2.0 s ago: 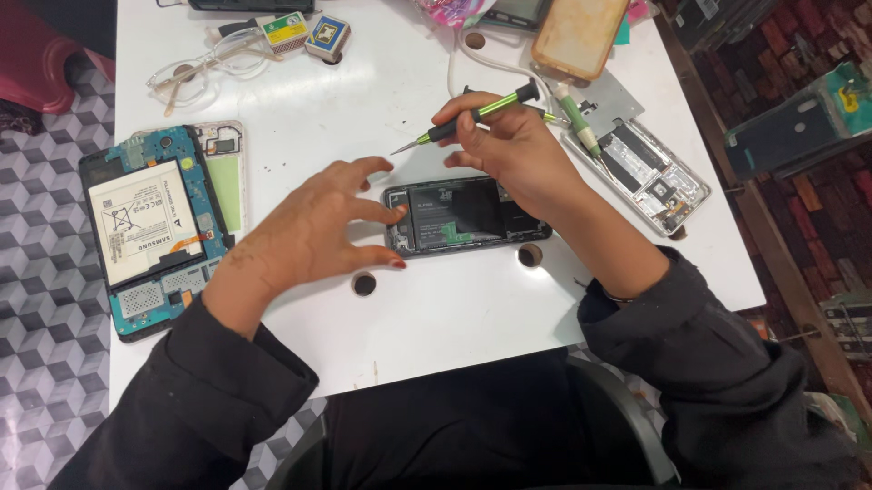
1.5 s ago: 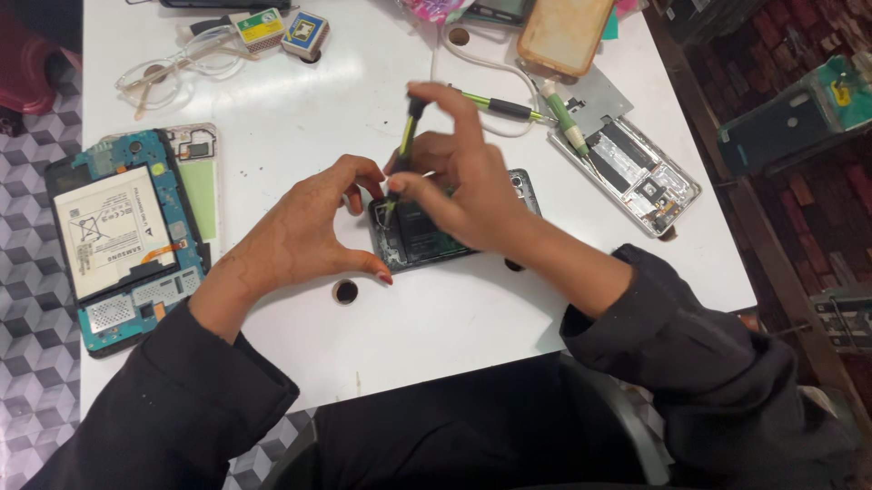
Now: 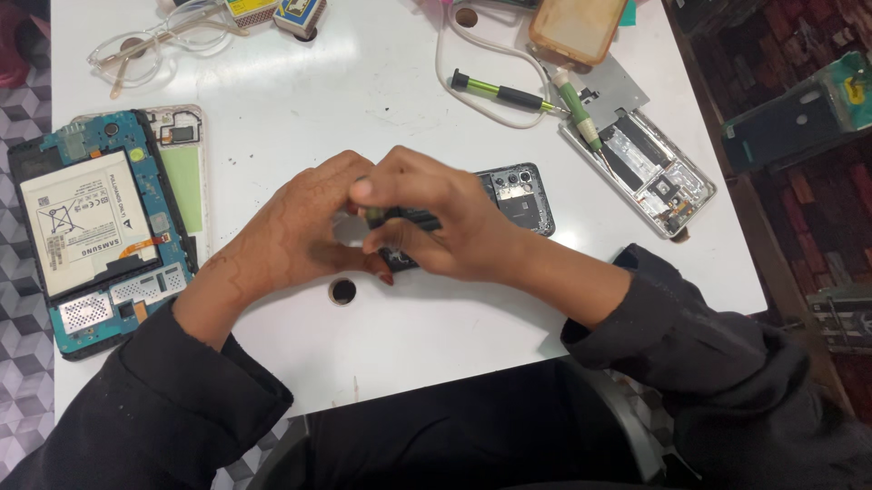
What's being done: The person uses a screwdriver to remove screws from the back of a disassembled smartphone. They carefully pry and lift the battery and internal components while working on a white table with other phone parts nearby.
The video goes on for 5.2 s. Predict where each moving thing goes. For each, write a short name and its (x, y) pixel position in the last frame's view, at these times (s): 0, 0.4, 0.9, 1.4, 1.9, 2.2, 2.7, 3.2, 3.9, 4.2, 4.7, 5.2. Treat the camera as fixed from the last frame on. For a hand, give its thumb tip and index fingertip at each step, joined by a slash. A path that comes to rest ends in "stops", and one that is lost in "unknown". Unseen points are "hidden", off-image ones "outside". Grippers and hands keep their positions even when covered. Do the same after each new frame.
green and black precision screwdriver: (375, 218) (360, 216) (371, 213) (368, 221) (381, 206) (387, 211) (363, 210) (360, 205) (363, 207) (364, 208) (376, 204) (387, 201)
left hand: (390, 278)/(392, 199) (386, 284)/(376, 202) (373, 253)/(373, 240) (370, 250)/(374, 220) (347, 213)/(358, 197) (364, 240)/(373, 224) (369, 238)/(332, 170) (351, 229)/(345, 190) (352, 244)/(357, 194) (365, 234)/(347, 189) (373, 246)/(355, 207) (387, 230)/(336, 199)
right hand: (371, 237)/(360, 191) (375, 225)/(345, 194) (377, 226)/(363, 187) (362, 252)/(356, 205) (393, 209)/(387, 175) (366, 242)/(383, 180) (378, 232)/(351, 207) (353, 265)/(330, 201) (372, 245)/(350, 226) (359, 248)/(360, 217) (372, 232)/(350, 219) (377, 213)/(372, 162)

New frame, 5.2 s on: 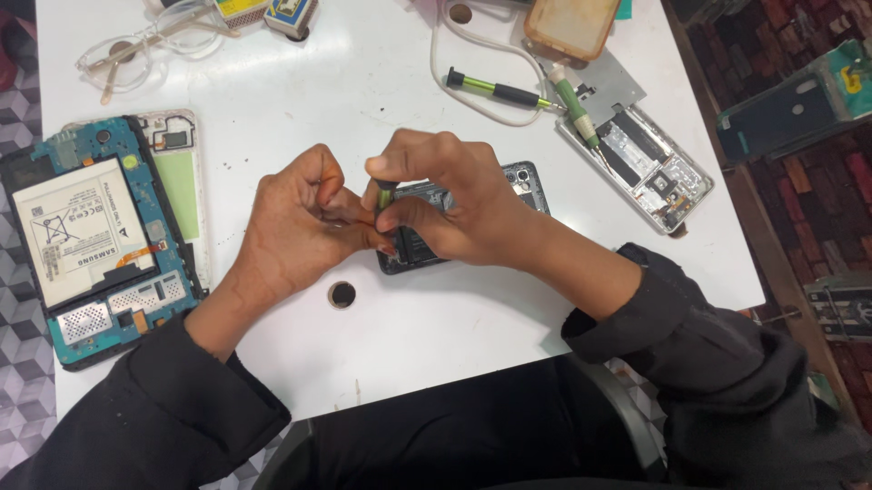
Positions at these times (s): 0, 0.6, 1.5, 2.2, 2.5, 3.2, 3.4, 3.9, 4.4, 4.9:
green and black precision screwdriver: (384, 201) (382, 210) (380, 223) (372, 221) (384, 200) (429, 148) (452, 143) (451, 135) (467, 111) (462, 115)
left hand: (385, 229)/(333, 200) (382, 256)/(353, 191) (388, 287)/(395, 195) (390, 285)/(393, 195) (336, 232)/(346, 188) (217, 169)/(210, 151) (219, 172)/(208, 158) (229, 170)/(215, 166) (206, 164)/(186, 164) (204, 165)/(198, 173)
right hand: (374, 214)/(368, 163) (370, 255)/(353, 227) (371, 251)/(381, 203) (372, 236)/(362, 198) (396, 201)/(391, 163) (430, 158)/(453, 87) (454, 154)/(464, 85) (455, 142)/(464, 73) (463, 124)/(475, 55) (460, 128)/(467, 59)

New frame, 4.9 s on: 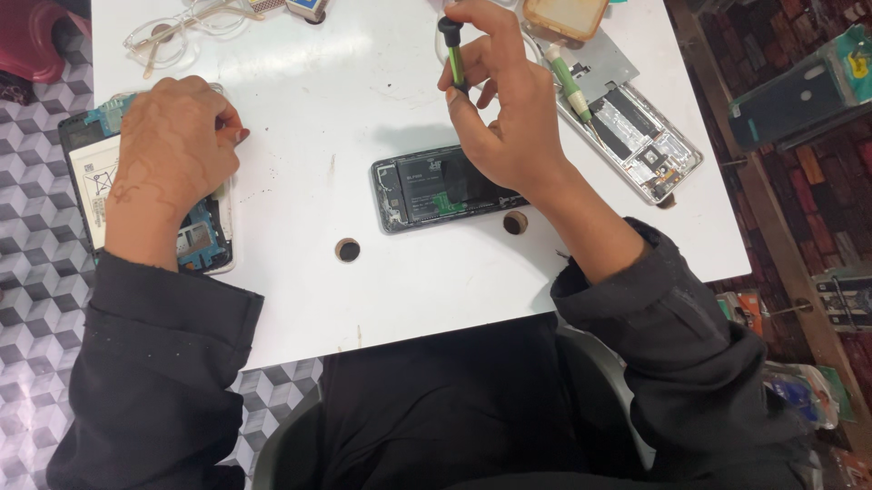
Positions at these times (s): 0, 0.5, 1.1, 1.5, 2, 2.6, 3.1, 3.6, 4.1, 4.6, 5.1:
green and black precision screwdriver: (458, 76) (461, 75) (461, 76) (459, 75) (458, 75) (479, 93) (417, 166) (410, 155) (413, 140) (417, 163) (420, 178)
left hand: (233, 133)/(228, 140) (229, 135)/(229, 137) (240, 132)/(237, 132) (241, 131)/(237, 127) (227, 140)/(236, 127) (318, 152)/(321, 140) (362, 168)/(368, 167) (363, 168)/(374, 165) (369, 177)/(380, 155) (360, 175)/(362, 156) (356, 170)/(356, 158)
right hand: (458, 91)/(460, 20) (462, 91)/(464, 21) (461, 91)/(466, 21) (459, 92)/(466, 20) (458, 92)/(463, 21) (450, 88)/(458, 27) (369, 166)/(364, 152) (379, 165)/(381, 147) (393, 145)/(393, 127) (397, 180)/(394, 163) (406, 188)/(394, 179)

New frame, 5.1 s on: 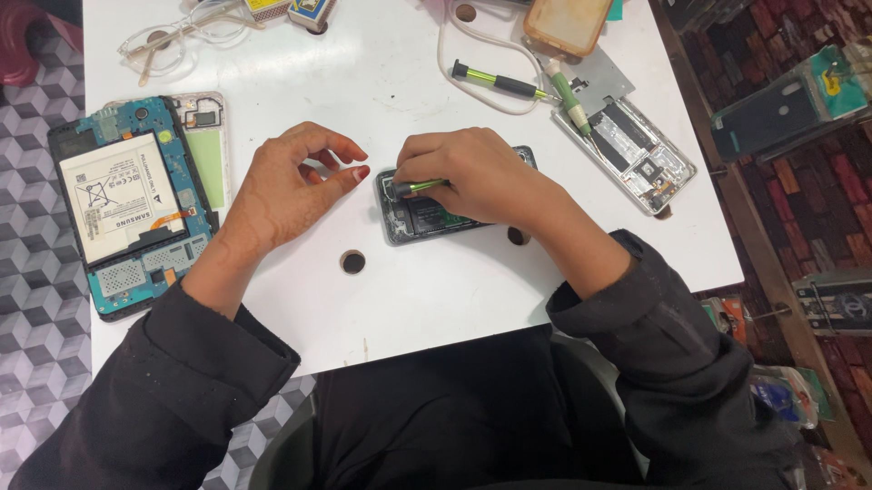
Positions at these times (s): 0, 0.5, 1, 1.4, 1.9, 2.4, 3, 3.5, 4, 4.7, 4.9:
green and black precision screwdriver: (426, 185) (425, 181) (427, 181) (425, 188) (428, 187) (426, 191) (427, 176) (407, 184) (417, 177) stops
left hand: (362, 176)/(361, 164) (362, 177)/(361, 165) (363, 178)/(360, 166) (363, 181)/(360, 170) (362, 185)/(361, 171) (362, 187)/(362, 172) (362, 188)/(362, 172) (364, 190)/(362, 172) stops
right hand: (413, 194)/(401, 186) (422, 193)/(392, 178) (416, 193)/(400, 189) (426, 191)/(397, 196) (426, 189)/(400, 190) (435, 191)/(402, 198) (426, 181)/(399, 176) (404, 189)/(388, 178) stops

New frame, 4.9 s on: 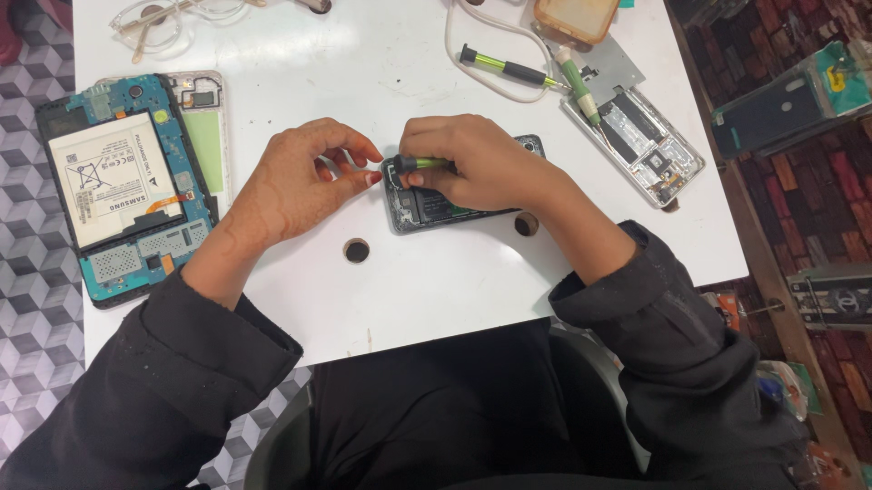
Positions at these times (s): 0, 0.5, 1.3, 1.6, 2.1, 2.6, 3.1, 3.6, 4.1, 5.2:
green and black precision screwdriver: (428, 163) (428, 162) (486, 85) (470, 58) (465, 61) (455, 63) (439, 90) (419, 116) (422, 104) (428, 86)
left hand: (372, 183)/(374, 165) (372, 183)/(374, 164) (396, 238)/(407, 186) (401, 243)/(407, 192) (415, 234)/(402, 191) (412, 229)/(402, 179) (413, 230)/(403, 182) (415, 227)/(402, 180) (407, 233)/(400, 181) (408, 235)/(401, 182)
right hand: (414, 182)/(410, 171) (417, 179)/(414, 170) (502, 55)/(479, 49) (453, 78)/(494, 26) (464, 63)/(511, 12) (441, 93)/outside (430, 124)/(464, 12) (417, 144)/(432, 65) (421, 136)/(442, 43) (420, 127)/(452, 16)

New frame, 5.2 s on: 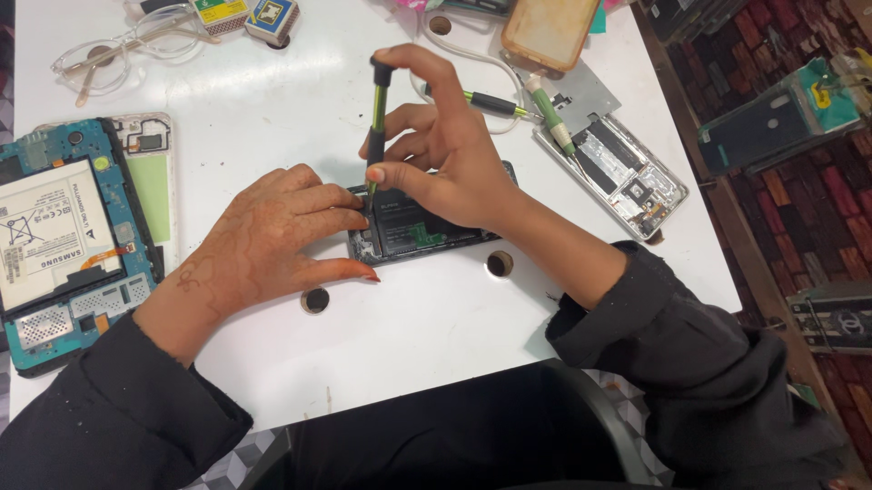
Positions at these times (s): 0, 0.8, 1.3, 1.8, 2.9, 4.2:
green and black precision screwdriver: (376, 133) (377, 145) (354, 202) (356, 184) (367, 178) (369, 176)
left hand: (369, 284)/(360, 229) (371, 286)/(359, 235) (370, 276)/(359, 236) (344, 222)/(349, 200) (153, 155)/(178, 137) (195, 169)/(200, 167)
right hand: (371, 174)/(394, 63) (375, 181)/(389, 86) (348, 229)/(353, 178) (360, 186)/(358, 159) (363, 187)/(361, 133) (352, 211)/(377, 139)

